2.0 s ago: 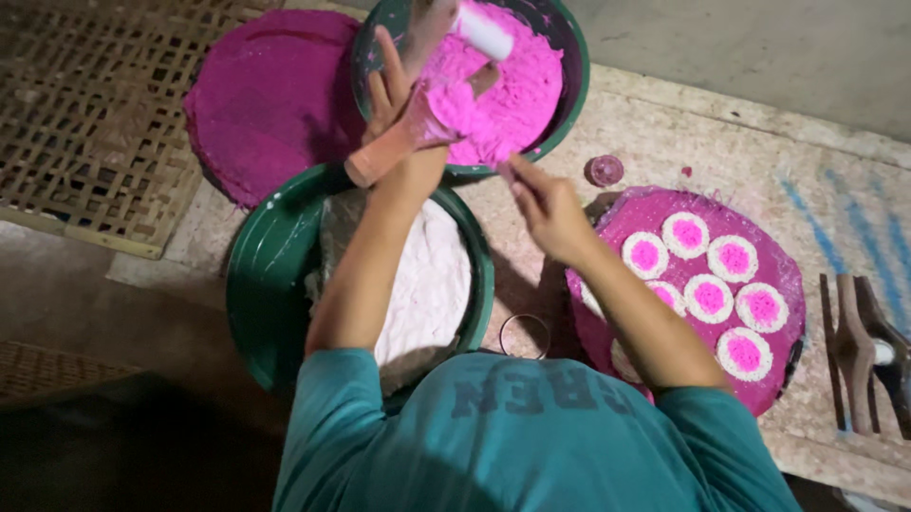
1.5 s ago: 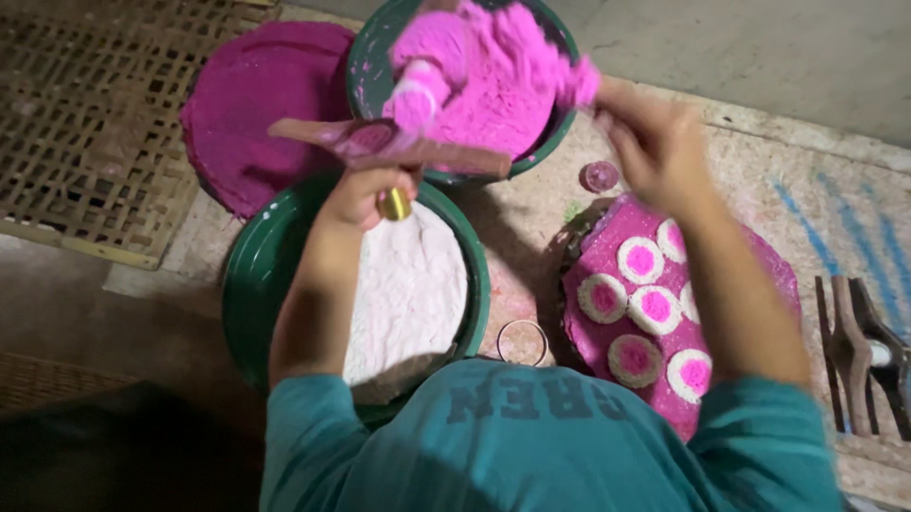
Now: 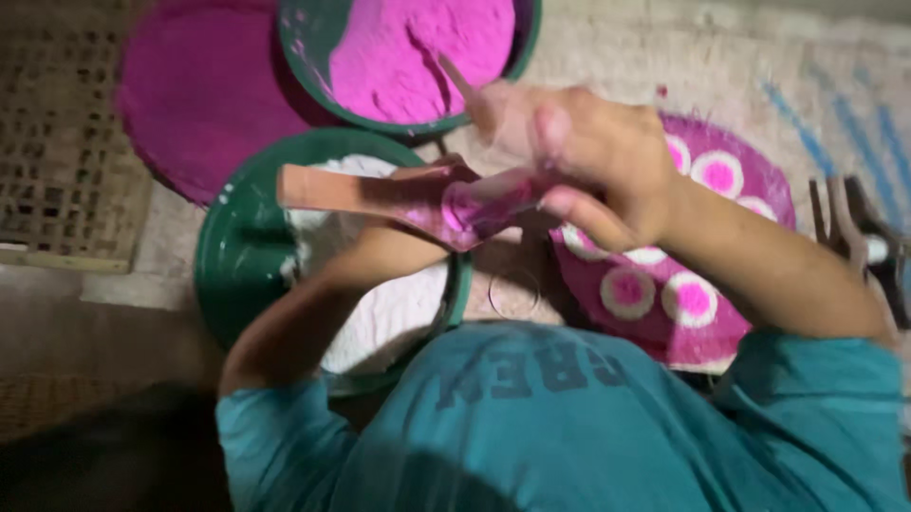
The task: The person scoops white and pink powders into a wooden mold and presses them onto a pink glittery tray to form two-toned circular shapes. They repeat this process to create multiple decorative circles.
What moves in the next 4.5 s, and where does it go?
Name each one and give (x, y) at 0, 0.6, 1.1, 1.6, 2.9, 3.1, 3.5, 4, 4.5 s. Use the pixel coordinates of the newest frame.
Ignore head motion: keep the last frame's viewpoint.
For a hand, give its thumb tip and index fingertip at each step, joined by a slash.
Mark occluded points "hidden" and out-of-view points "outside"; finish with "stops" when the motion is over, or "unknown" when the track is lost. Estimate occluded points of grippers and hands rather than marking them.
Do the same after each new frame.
wooden dough press with brass nozzle, pink-stained: (463, 206) (489, 205) (500, 214) (450, 210) (424, 212) stops
round pink mat with ten white-and-pink circles: (676, 239) (676, 239) (676, 239) (676, 239) (739, 210) (755, 208) (786, 218) (842, 213) outside
left hand: (478, 238)/(485, 202) (494, 247)/(495, 189) (404, 275)/(391, 224) (458, 293)/(458, 252) (530, 213)/(521, 209) (555, 221)/(546, 219) (570, 237)/(567, 235) (623, 210)/(620, 212) outside
right hand: (553, 186)/(543, 108) (561, 284)/(514, 250) (511, 282)/(528, 231) (457, 272)/(497, 211) (780, 131)/(796, 129) (783, 125)/(801, 122) (798, 130)/(810, 127) (848, 126)/(853, 126) outside

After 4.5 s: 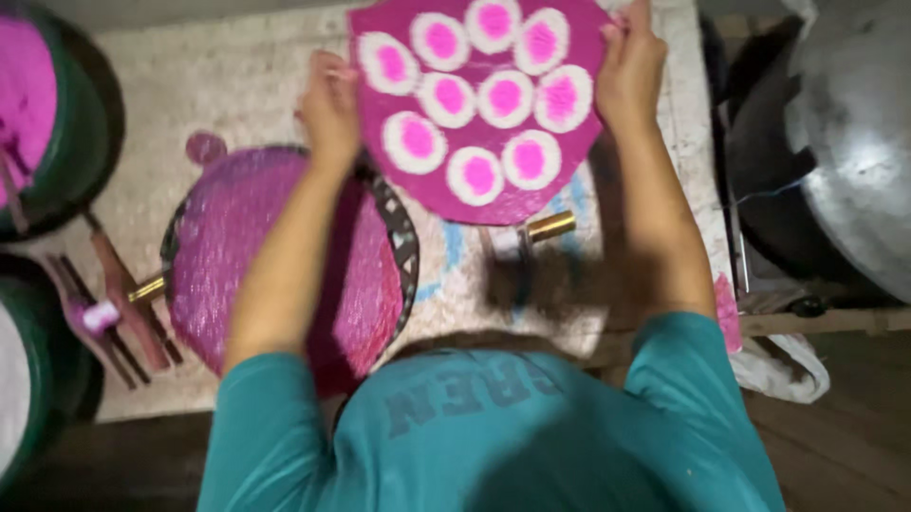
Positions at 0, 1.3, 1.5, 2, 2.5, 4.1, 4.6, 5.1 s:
wooden dough press with brass nozzle, pink-stained: (111, 310) (111, 310) (160, 234) (172, 279) (232, 180) (276, 235) (247, 242) (271, 220)
round pink mat with ten white-and-pink circles: (478, 100) (254, 142) stops
thin white ring: hidden hidden hidden hidden (114, 360) (94, 341) stops
left hand: (349, 65)/(342, 64) (123, 335)/(78, 339) (152, 297)/(65, 315) (141, 349)/(120, 339) (122, 359)/(80, 354) (66, 282)/(73, 274) unknown
right hand: (611, 21)/(617, 11) (366, 264)/(375, 219) (257, 293)/(242, 253) (99, 368)/(112, 326) (140, 337)/(142, 274) (154, 283)/(252, 295) (141, 293)/(216, 290) (187, 265)/(257, 267)

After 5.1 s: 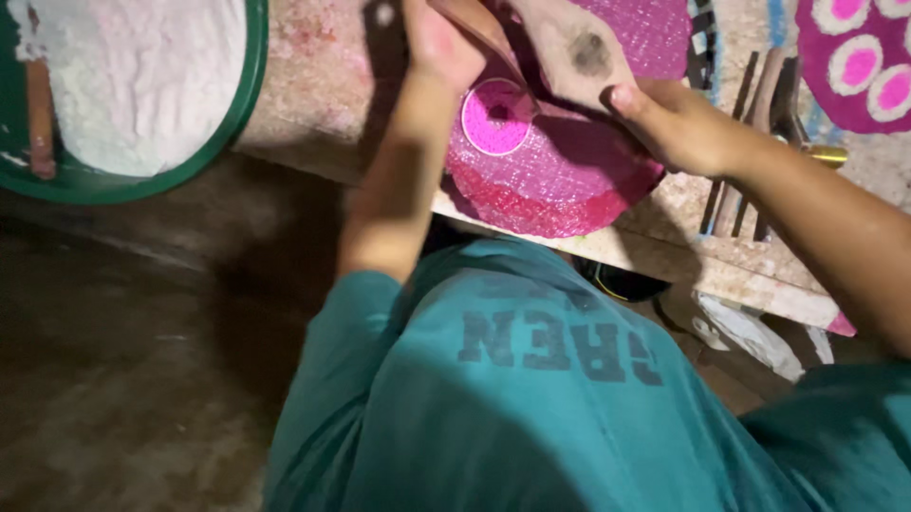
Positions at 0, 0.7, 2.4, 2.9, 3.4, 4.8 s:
wooden dough press with brass nozzle, pink-stained: (572, 60) (664, 48) outside outside outside (725, 471)
thin white ring: (497, 117) (504, 118) outside stops
right hand: (620, 93)/(623, 128) (701, 117)/(639, 116) outside/(603, 38) outside/(565, 15) outside (765, 460)/(741, 392)

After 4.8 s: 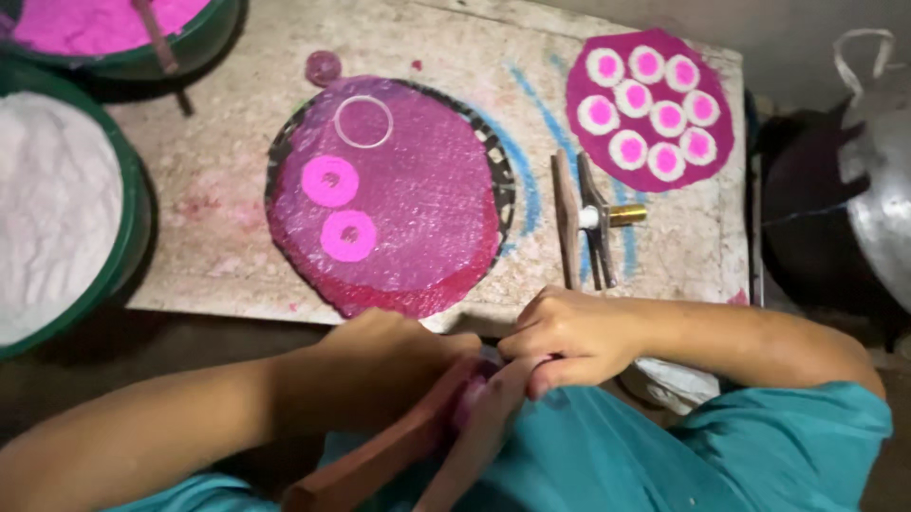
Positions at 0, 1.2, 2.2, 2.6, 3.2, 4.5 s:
wooden dough press with brass nozzle, pink-stained: (467, 405) outside outside outside outside (3, 143)
wooden-handled spatula with pink dough: (151, 28) outside outside outside outside outside
left hand: (452, 394)/(444, 369) outside outside outside outside (99, 186)/(114, 161)
right hand: (537, 404)/(536, 366) outside/(157, 5) outside (45, 115)/(20, 77) outside (12, 127)/outside

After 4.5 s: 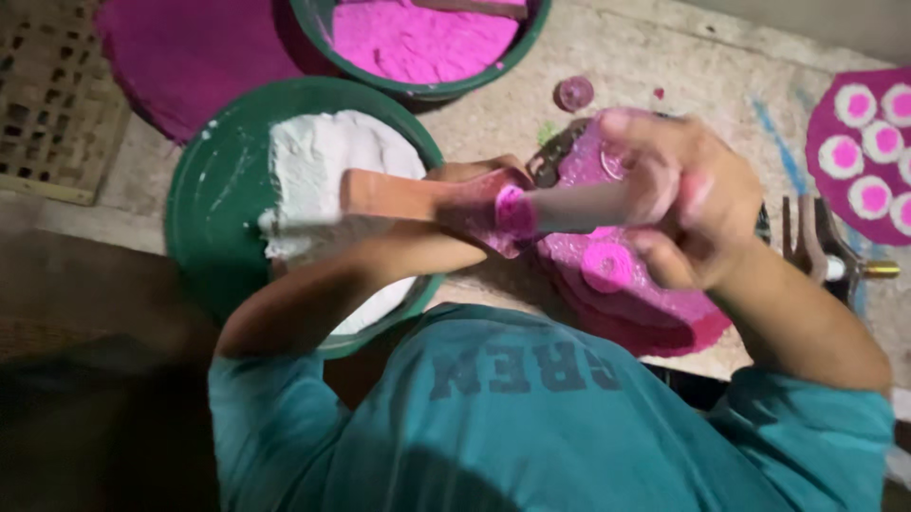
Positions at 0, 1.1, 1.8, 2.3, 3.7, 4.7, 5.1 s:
wooden dough press with brass nozzle, pink-stained: (512, 210) (790, 265) (774, 238) (649, 260) (627, 188) (839, 233) (834, 259)
round woven tray with glittery pink lining: (633, 242) (647, 219) (712, 202) (712, 202) (712, 202) (712, 202) (705, 218)
thin white ring: (621, 159) (621, 159) (595, 206) (611, 215) (611, 215) (606, 160) (591, 188)
left hand: (515, 234)/(523, 208) (550, 184)/(547, 161) (573, 254)/(587, 230) (549, 156)/(624, 144) (523, 122)/(556, 130) (580, 180)/(581, 119) (551, 211)/(547, 175)
right hand: (645, 237)/(671, 171) (728, 338)/(742, 292) (725, 316)/(724, 267) (719, 277)/(653, 306) (664, 208)/(668, 241) (904, 299)/(818, 283) (893, 321)/(802, 298)

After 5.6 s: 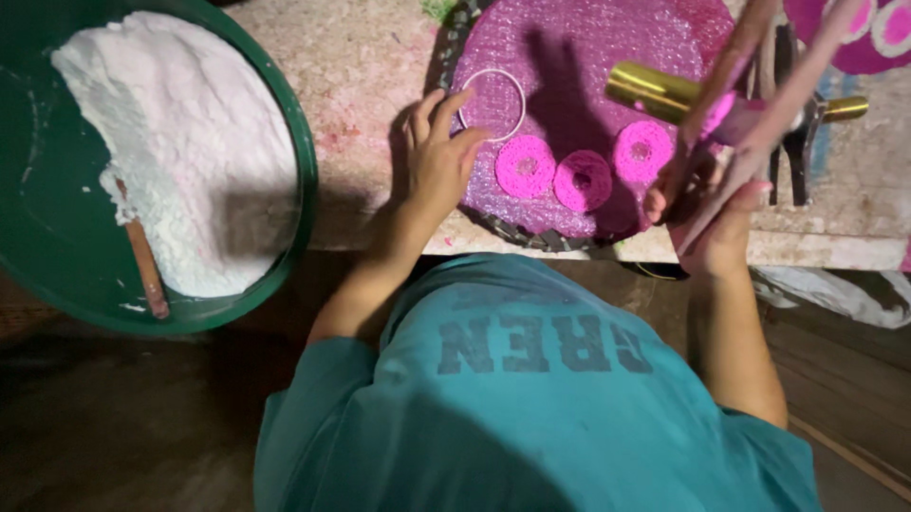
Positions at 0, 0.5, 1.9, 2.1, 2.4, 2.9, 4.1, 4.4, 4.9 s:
wooden dough press with brass nozzle, pink-stained: (723, 117) (548, 107) (536, 62) (534, 33) (610, 10) (743, 96) (104, 281) outside outside
thin white ring: (491, 105) (487, 113) (487, 113) (487, 113) (477, 117) (531, 43) (453, 95) (430, 111) hidden
left hand: (480, 149)/(487, 136) (390, 6)/(449, 22) outside/(431, 17) unknown
right hand: (772, 192)/(678, 187) (600, 113)/(593, 166) (570, 79)/(600, 97) (572, 57)/(603, 68) (646, 60)/(618, 79) (732, 170)/(683, 167) (260, 181)/(234, 188) outside outside

